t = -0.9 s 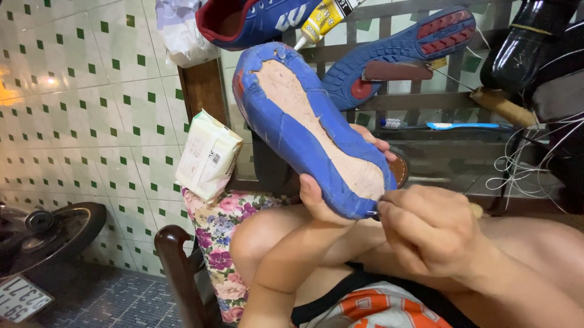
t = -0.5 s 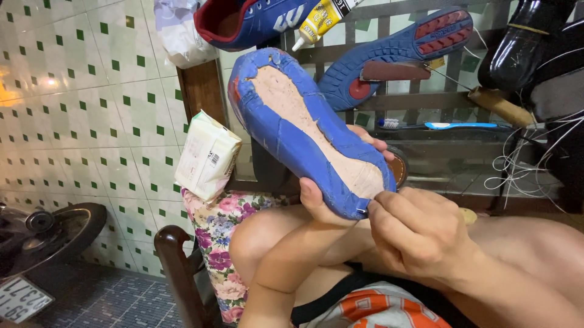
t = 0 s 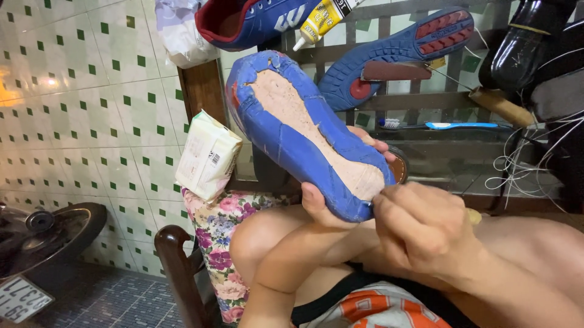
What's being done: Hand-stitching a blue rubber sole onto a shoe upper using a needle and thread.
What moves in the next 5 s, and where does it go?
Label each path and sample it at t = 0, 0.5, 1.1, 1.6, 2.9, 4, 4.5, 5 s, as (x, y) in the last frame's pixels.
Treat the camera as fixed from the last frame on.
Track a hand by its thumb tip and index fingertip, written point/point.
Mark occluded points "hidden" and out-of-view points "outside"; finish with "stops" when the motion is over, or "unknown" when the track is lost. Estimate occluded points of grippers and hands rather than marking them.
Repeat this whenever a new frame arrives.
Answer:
blue shoe without outsole: (308, 137) (311, 135) (310, 134) (320, 131) (387, 131) (410, 146) stops
wooden-handled metal tool: (427, 210) (422, 219) (426, 209) (421, 213) (450, 204) (464, 207) (460, 206) (452, 204)
left hand: (307, 187)/(353, 136) (308, 184)/(353, 135) (307, 181)/(355, 134) (311, 174)/(368, 141) (359, 136)/(412, 156) (390, 135)/(433, 156) (389, 136)/(433, 151) (391, 136)/(434, 151)
right hand: (382, 216)/(375, 209) (381, 216)/(373, 208) (382, 210)/(375, 206) (374, 217)/(373, 214) (409, 213)/(398, 199) (401, 216)/(398, 205) (399, 209)/(404, 204) (405, 210)/(400, 199)

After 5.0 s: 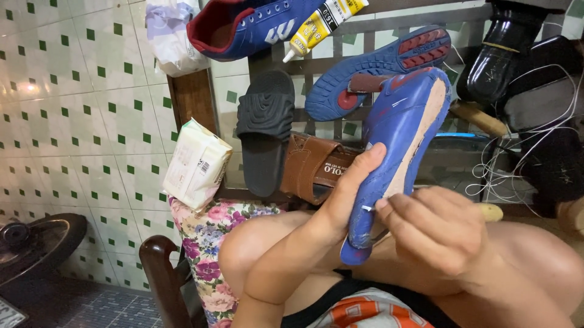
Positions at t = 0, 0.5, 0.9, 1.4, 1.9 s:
blue shoe without outsole: (396, 158) (398, 157) (398, 159) (392, 154) (366, 142)
wooden-handled metal tool: (435, 210) (436, 208) (437, 215) (431, 221) (428, 241)
left hand: (378, 145)/(418, 160) (377, 145)/(416, 162) (378, 146)/(417, 163) (377, 148)/(398, 165) (366, 152)/(369, 142)

